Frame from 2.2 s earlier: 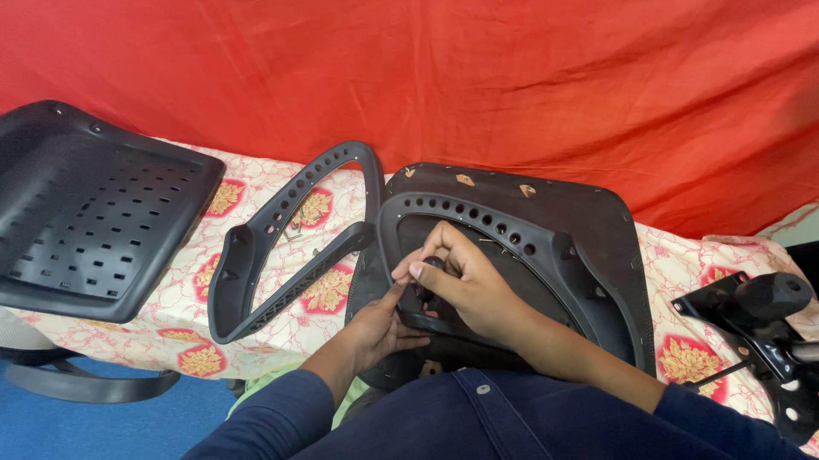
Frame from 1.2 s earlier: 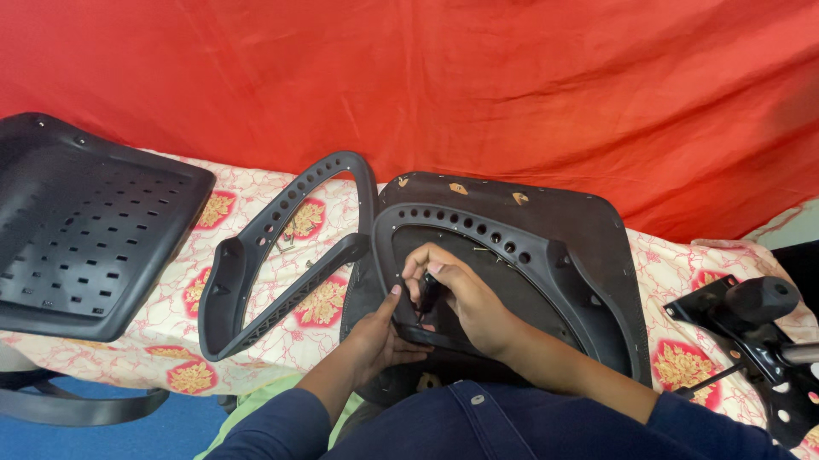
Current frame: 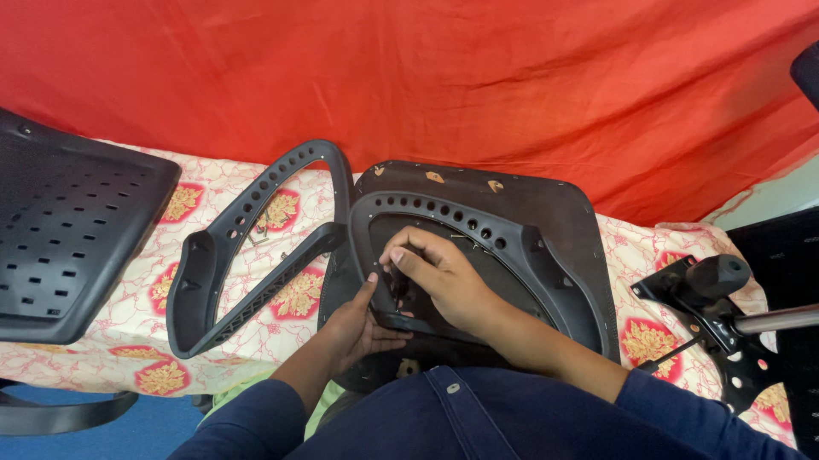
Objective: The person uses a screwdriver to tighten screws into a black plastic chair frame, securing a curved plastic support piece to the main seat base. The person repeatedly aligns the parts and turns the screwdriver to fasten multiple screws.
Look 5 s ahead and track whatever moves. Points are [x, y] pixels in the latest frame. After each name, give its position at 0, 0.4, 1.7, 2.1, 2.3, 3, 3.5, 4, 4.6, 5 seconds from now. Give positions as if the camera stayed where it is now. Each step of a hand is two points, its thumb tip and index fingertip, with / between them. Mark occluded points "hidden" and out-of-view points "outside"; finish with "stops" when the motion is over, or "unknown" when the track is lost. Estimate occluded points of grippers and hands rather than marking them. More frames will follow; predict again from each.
black-handled screwdriver: [401, 280] [406, 281] [398, 294] [401, 281] [403, 289] [401, 290] [418, 276] [424, 278] [411, 292] [412, 284]
right hand: [394, 253]/[387, 266] [400, 247]/[395, 263] [390, 267]/[393, 275] [402, 254]/[386, 268] [399, 265]/[400, 272] [398, 263]/[401, 269] [441, 246]/[416, 258] [451, 243]/[418, 251] [414, 268]/[417, 268] [430, 257]/[405, 266]

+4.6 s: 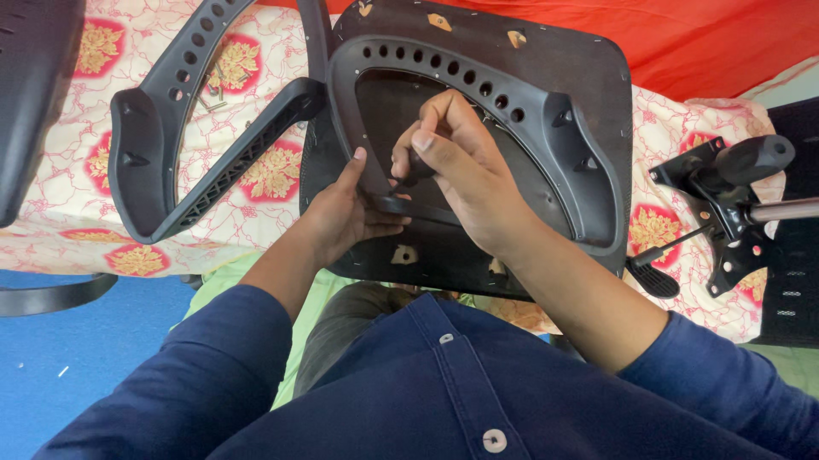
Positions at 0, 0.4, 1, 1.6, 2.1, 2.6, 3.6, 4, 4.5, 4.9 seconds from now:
black-handled screwdriver: [416, 170] [417, 159] [424, 161] [421, 164] [432, 157] [451, 131] [448, 141] stops
left hand: [356, 150]/[397, 186] [357, 150]/[395, 186] [355, 151]/[393, 187] [358, 154]/[395, 187] [357, 154]/[394, 187] [359, 155]/[395, 188] [373, 168]/[391, 188] [376, 170]/[387, 189] [380, 173]/[393, 183] [384, 176]/[392, 184]
right hand: [422, 136]/[425, 137] [445, 121]/[408, 134] [449, 131]/[401, 140] [442, 123]/[405, 136] [444, 100]/[448, 111] [498, 71]/[484, 80] [489, 97]/[473, 92] [480, 103]/[462, 96] [484, 100]/[465, 91] [474, 109]/[458, 100]

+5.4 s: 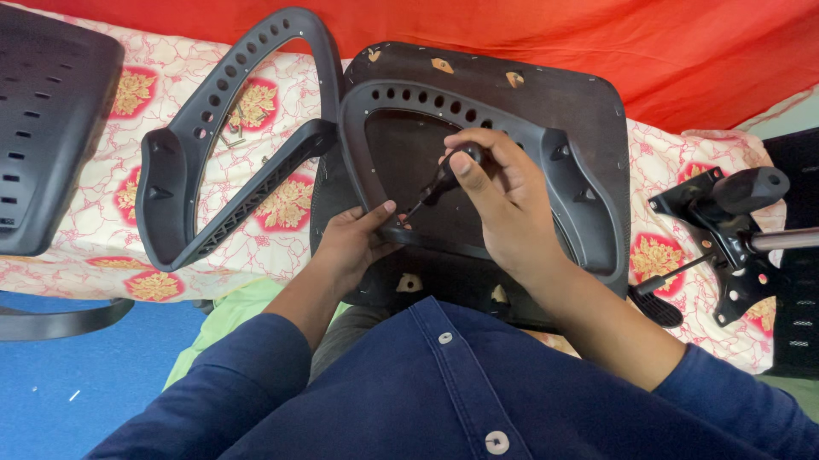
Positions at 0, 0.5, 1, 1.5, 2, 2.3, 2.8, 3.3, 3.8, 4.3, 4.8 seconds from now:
black-handled screwdriver: [443, 181] [451, 185] [449, 184] [504, 192] [484, 238] [476, 239] [477, 241] [480, 206] [457, 177] [454, 181] [450, 183]
right hand: [458, 162]/[449, 146] [485, 158]/[470, 143] [473, 161]/[462, 145] [467, 145]/[475, 161] [414, 220]/[409, 226] [407, 221]/[401, 227] [413, 223]/[404, 225] [449, 175]/[443, 164] [474, 142]/[473, 134] [464, 156]/[470, 144] [456, 159]/[463, 146]

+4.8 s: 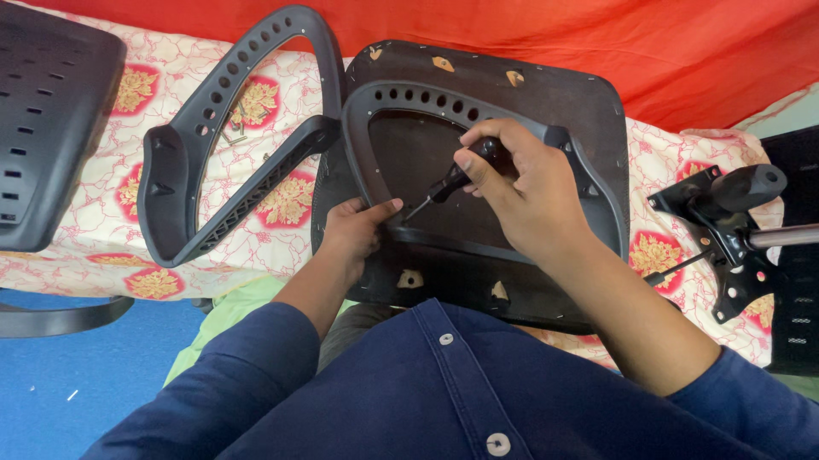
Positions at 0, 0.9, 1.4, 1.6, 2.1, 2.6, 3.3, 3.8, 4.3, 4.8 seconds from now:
black-handled screwdriver: [452, 181] [449, 184] [450, 185] [446, 188] [420, 191] [417, 194] [465, 200] [457, 206] [449, 208] [450, 204]
right hand: [458, 157]/[464, 144] [456, 168]/[462, 152] [455, 170]/[462, 151] [444, 187]/[454, 165] [408, 151]/[396, 162] [416, 155]/[422, 150] [481, 145]/[480, 191] [485, 151]/[489, 207] [472, 153]/[474, 207] [478, 146]/[479, 198]

